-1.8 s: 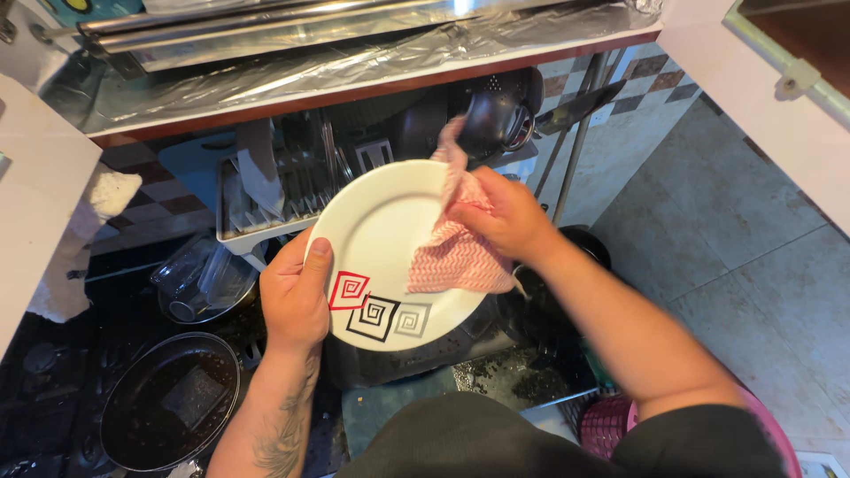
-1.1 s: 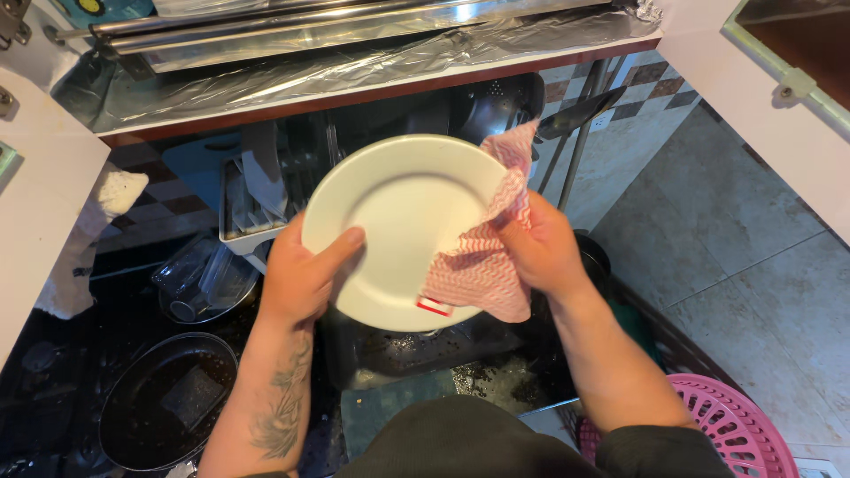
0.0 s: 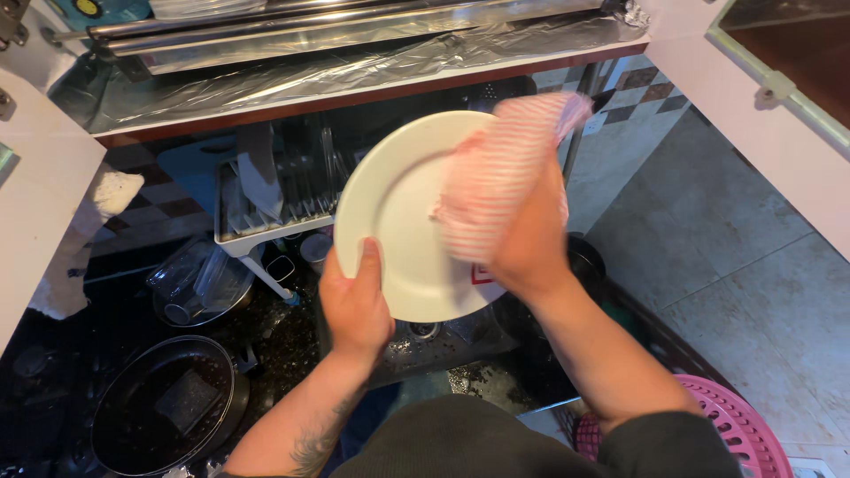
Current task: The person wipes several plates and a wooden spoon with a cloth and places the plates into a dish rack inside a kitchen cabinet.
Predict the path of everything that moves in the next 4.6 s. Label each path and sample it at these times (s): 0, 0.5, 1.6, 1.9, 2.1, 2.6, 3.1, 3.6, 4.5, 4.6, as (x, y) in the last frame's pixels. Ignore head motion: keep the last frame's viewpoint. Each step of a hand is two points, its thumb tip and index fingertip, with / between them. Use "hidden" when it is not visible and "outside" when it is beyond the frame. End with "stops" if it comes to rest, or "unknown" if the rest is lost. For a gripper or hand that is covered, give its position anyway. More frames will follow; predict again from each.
white plate with square spiral pattern: (436, 216) (409, 196) (532, 82) outside outside hidden hidden hidden hidden hidden
pink and white zigzag cloth: (502, 173) (450, 267) (597, 243) (692, 133) outside hidden hidden hidden outside hidden
left hand: (369, 235)/(371, 238) (287, 210)/(339, 210) (372, 134)/(378, 92) (468, 78)/outside (547, 5)/outside unknown
right hand: (441, 213)/(472, 166) (441, 318)/(408, 282) (570, 210)/(554, 166) (660, 85)/(610, 120) outside/(646, 32) unknown

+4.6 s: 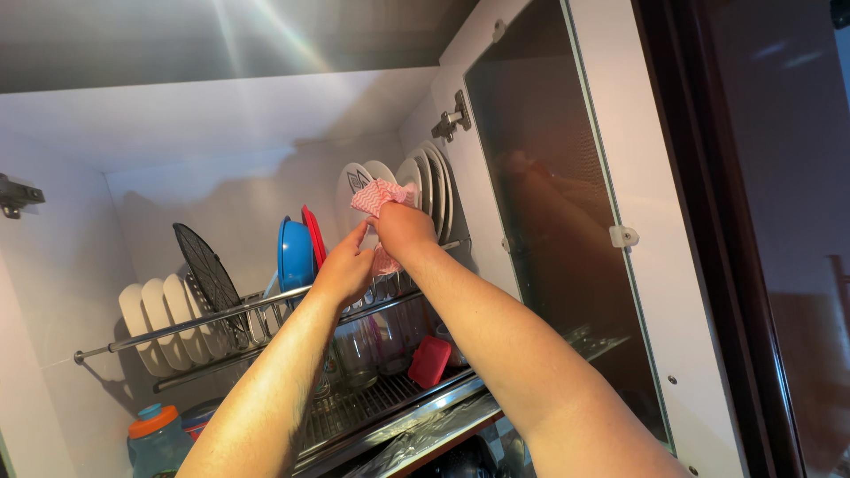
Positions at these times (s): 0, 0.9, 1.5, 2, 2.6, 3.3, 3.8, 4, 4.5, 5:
white plate with square spiral pattern: (355, 197) (359, 223) (359, 223) (359, 223) hidden hidden hidden hidden hidden hidden
pink and white zigzag cloth: (380, 200) (424, 274) (435, 417) outside outside outside outside outside outside outside
left hand: (368, 251)/(366, 220) (369, 308)/(378, 252) outside/(366, 399) outside outside outside outside outside outside outside
right hand: (372, 224)/(389, 231) (434, 263)/(423, 277) (462, 409)/(443, 383) outside outside outside outside outside outside outside

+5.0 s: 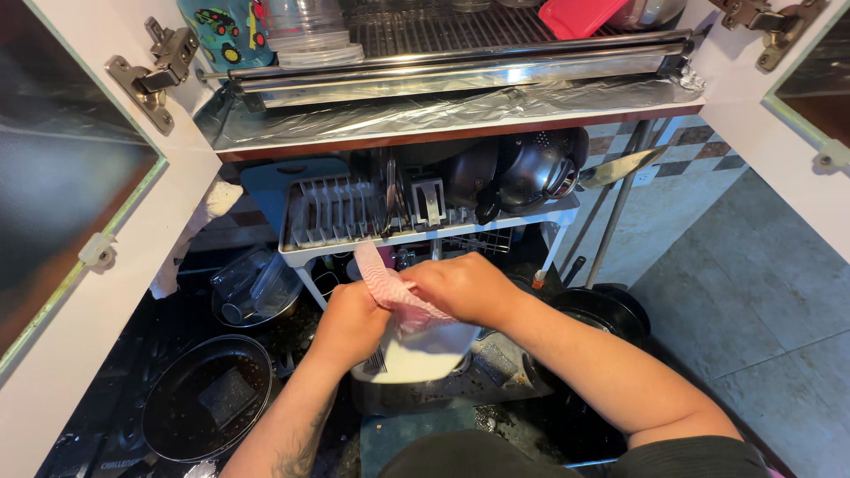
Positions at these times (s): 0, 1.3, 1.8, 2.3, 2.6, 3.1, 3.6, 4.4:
pink and white zigzag cloth: (398, 292) (443, 272) (475, 268) (454, 261) (420, 274) (487, 263) (473, 292) (472, 296)
white bowl with black line pattern: (420, 345) (410, 293) (419, 280) (424, 299) (441, 313) (422, 279) (424, 258) (429, 255)
left hand: (392, 295)/(394, 305) (374, 281)/(395, 266) (377, 259)/(374, 246) (385, 275)/(403, 255) (398, 285)/(411, 279) (368, 257)/(377, 246) (367, 251)/(367, 241) (368, 239)/(376, 228)
right hand: (414, 291)/(401, 277) (462, 278)/(444, 260) (467, 280)/(462, 263) (477, 277)/(461, 269) (451, 279)/(432, 264) (474, 282)/(464, 275) (476, 295)/(466, 273) (466, 282)/(465, 272)

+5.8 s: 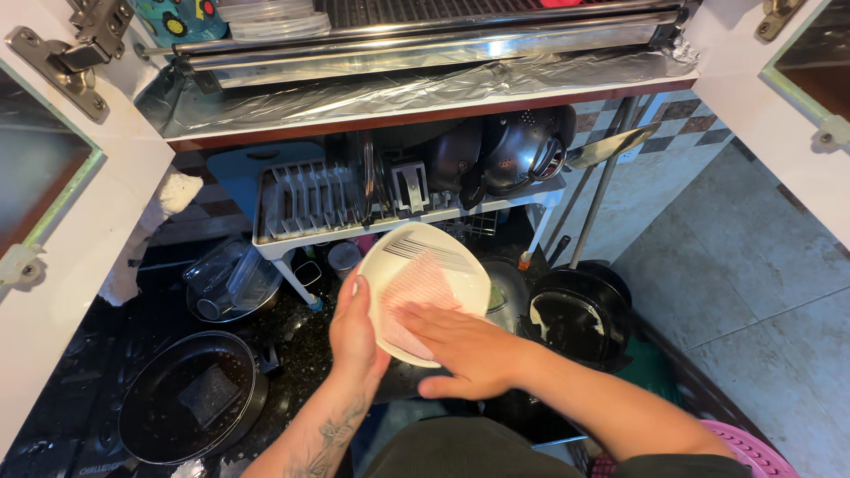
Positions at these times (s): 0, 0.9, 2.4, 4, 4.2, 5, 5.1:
pink and white zigzag cloth: (417, 303) (471, 257) (526, 385) hidden hidden hidden hidden
white bowl with black line pattern: (422, 292) (417, 305) (433, 332) hidden outside outside outside
left hand: (363, 280)/(366, 263) (355, 279)/(363, 266) (382, 289)/(392, 278) (410, 294)/(427, 288) (415, 289)/(431, 280) outside outside
right hand: (421, 382)/(403, 314) (454, 322)/(456, 262) (487, 335)/(476, 325) unknown

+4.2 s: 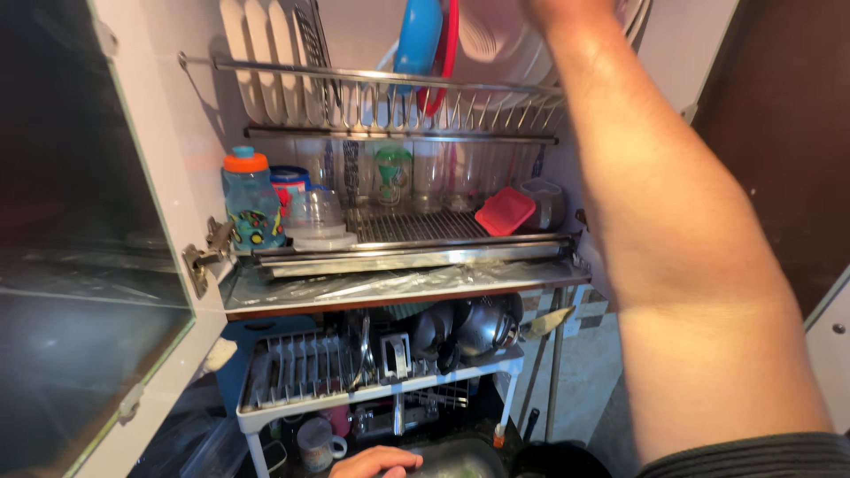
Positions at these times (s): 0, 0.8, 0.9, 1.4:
white bowl with black line pattern: (491, 33) outside outside outside
left hand: (403, 465)/(418, 454) (471, 174)/(480, 131) (487, 128)/(500, 80) (487, 79)/(507, 28)

